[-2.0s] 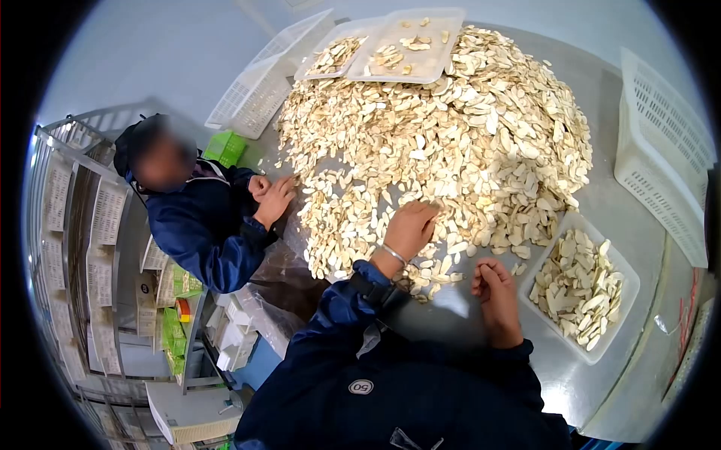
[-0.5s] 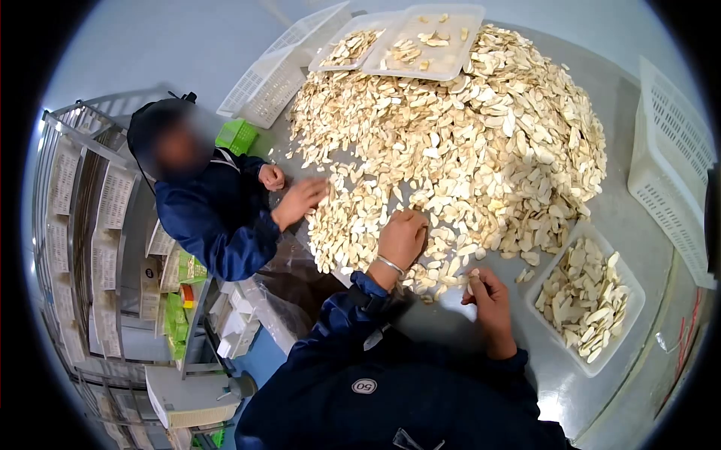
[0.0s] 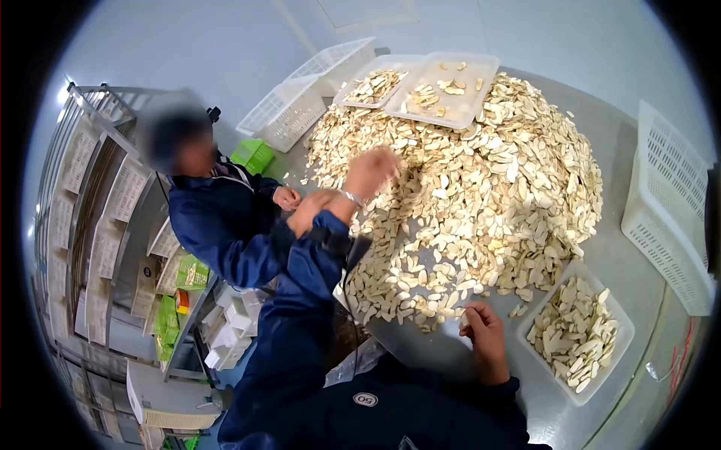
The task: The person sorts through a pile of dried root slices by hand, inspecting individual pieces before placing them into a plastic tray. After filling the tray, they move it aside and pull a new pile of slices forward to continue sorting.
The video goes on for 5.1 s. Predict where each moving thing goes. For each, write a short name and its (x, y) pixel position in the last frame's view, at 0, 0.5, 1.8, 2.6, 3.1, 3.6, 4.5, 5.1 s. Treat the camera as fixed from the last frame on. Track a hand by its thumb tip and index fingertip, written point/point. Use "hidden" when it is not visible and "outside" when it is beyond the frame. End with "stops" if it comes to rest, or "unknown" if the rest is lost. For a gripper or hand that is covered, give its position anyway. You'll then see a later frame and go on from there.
handful of dried root slices: (464, 321) hidden hidden hidden (483, 309) (490, 326) (480, 327) (480, 325)
left hand: (393, 168)/(392, 161) (443, 271)/(445, 265) (445, 278)/(448, 263) (450, 292)/(451, 291) (450, 303)/(455, 296) (461, 327)/(466, 316) (448, 294)/(448, 286) (463, 237)/(464, 228)
right hand: (470, 310)/(465, 307) (473, 308)/(467, 312) (467, 308)/(460, 306) (472, 307)/(464, 307) (491, 308)/(480, 314) (494, 305)/(491, 301) (488, 301)/(482, 296) (481, 308)/(476, 305)

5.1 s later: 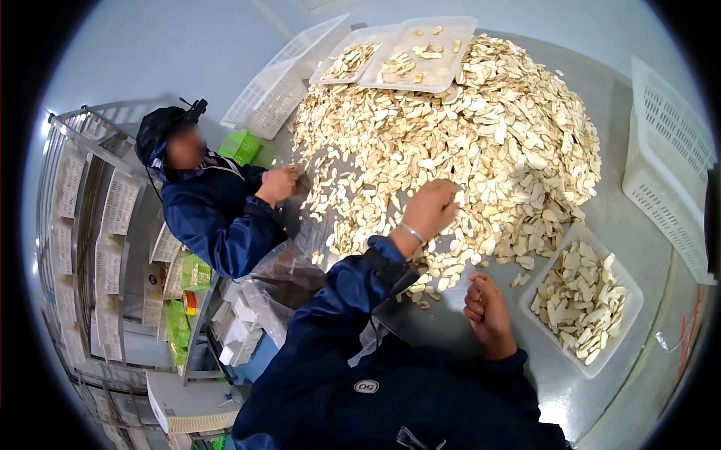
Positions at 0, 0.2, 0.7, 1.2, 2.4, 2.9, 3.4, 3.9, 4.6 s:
left hand: (454, 205)/(454, 196) (459, 206)/(456, 199) (421, 226)/(421, 224) (427, 244)/(428, 237) (395, 219)/(397, 213) (400, 226)/(404, 216) (406, 220)/(402, 214) (430, 204)/(432, 206) (421, 217)/(425, 209)

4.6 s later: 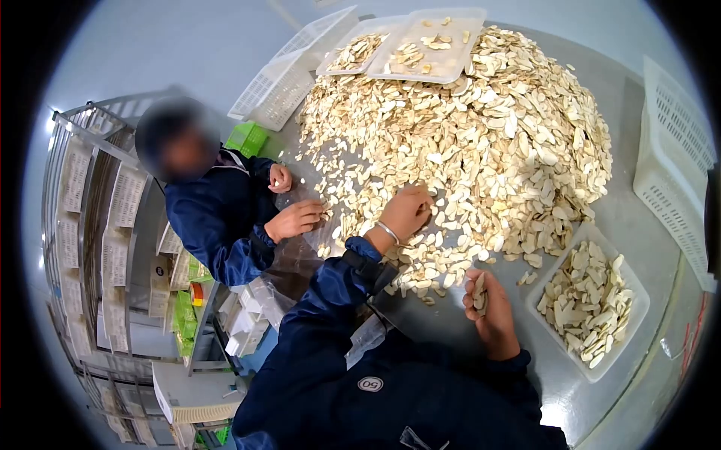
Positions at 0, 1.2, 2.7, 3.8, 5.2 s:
left hand: (428, 211)/(433, 203) (454, 201)/(453, 192) (450, 247)/(450, 238) (463, 273)/(464, 268) (458, 256)/(463, 251)

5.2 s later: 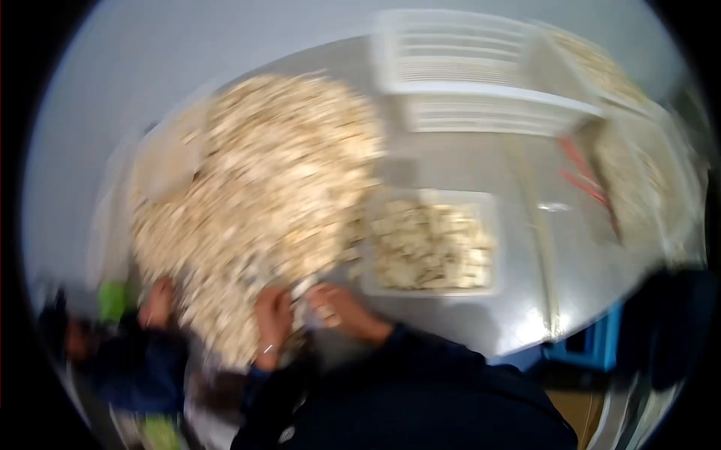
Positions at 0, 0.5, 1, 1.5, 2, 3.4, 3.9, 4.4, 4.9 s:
left hand: (285, 296)/(285, 290) (272, 305)/(271, 293) (286, 296)/(283, 286) (290, 297)/(287, 291) (268, 304)/(272, 301) (295, 343)/(293, 336) (270, 342)/(256, 331) (269, 336)/(265, 326) (258, 324)/(254, 317)
right hand: (316, 295)/(311, 298) (313, 295)/(309, 296) (324, 281)/(305, 295) (322, 282)/(305, 295) (323, 283)/(308, 293) (315, 290)/(309, 297) stops

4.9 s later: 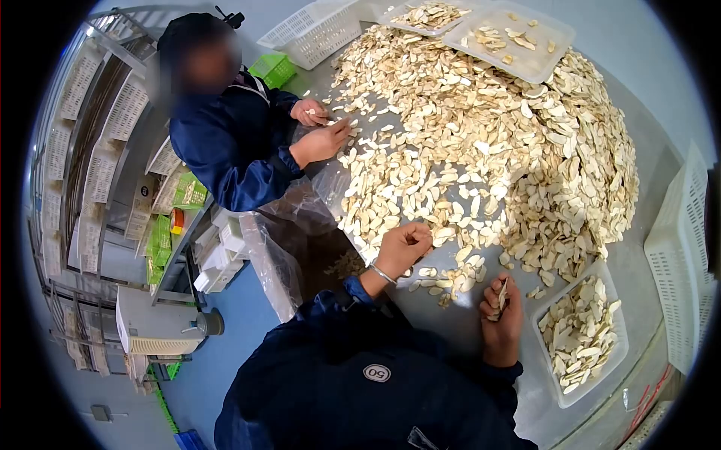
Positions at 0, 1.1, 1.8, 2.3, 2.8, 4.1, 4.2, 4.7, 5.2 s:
handful of dried root slices: (499, 300) (482, 292) (483, 295) (485, 291) (488, 293) (489, 289) (492, 289) (490, 300) (497, 301)
left hand: (429, 239)/(430, 229) (470, 293)/(487, 269) (469, 295)/(485, 274) (465, 280)/(475, 271) (474, 281)/(473, 290) (467, 249)/(481, 252) (465, 245)/(482, 247) (438, 257)/(441, 248) (454, 299)/(465, 284)
right hand: (512, 280)/(503, 279) (482, 287)/(478, 283) (475, 289)/(471, 290) (487, 284)/(483, 275) (486, 283)/(481, 282) (492, 283)/(489, 275) (494, 283)/(490, 271) (503, 280)/(491, 277) (511, 280)/(499, 277)

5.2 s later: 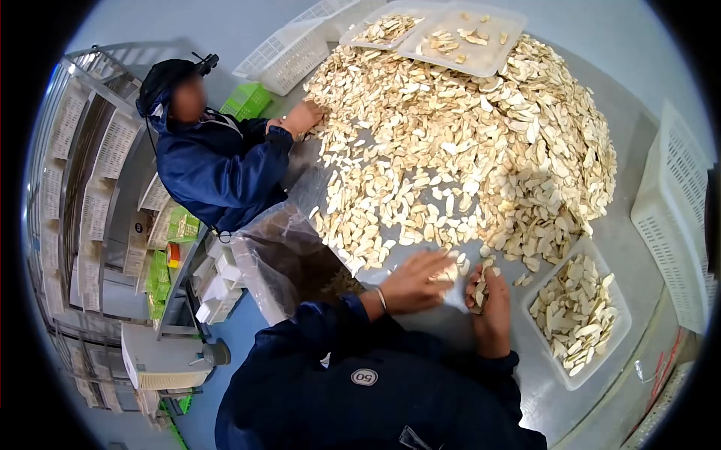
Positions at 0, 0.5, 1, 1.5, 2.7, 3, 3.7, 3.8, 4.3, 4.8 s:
left hand: (438, 296)/(447, 280) (416, 257)/(416, 235) (375, 226)/(370, 210) (381, 230)/(381, 225) (376, 211)/(384, 203) (372, 215)/(379, 209) (392, 177)/(385, 187) (385, 97)/(389, 104) (299, 166)/(313, 176) (333, 201)/(328, 198)

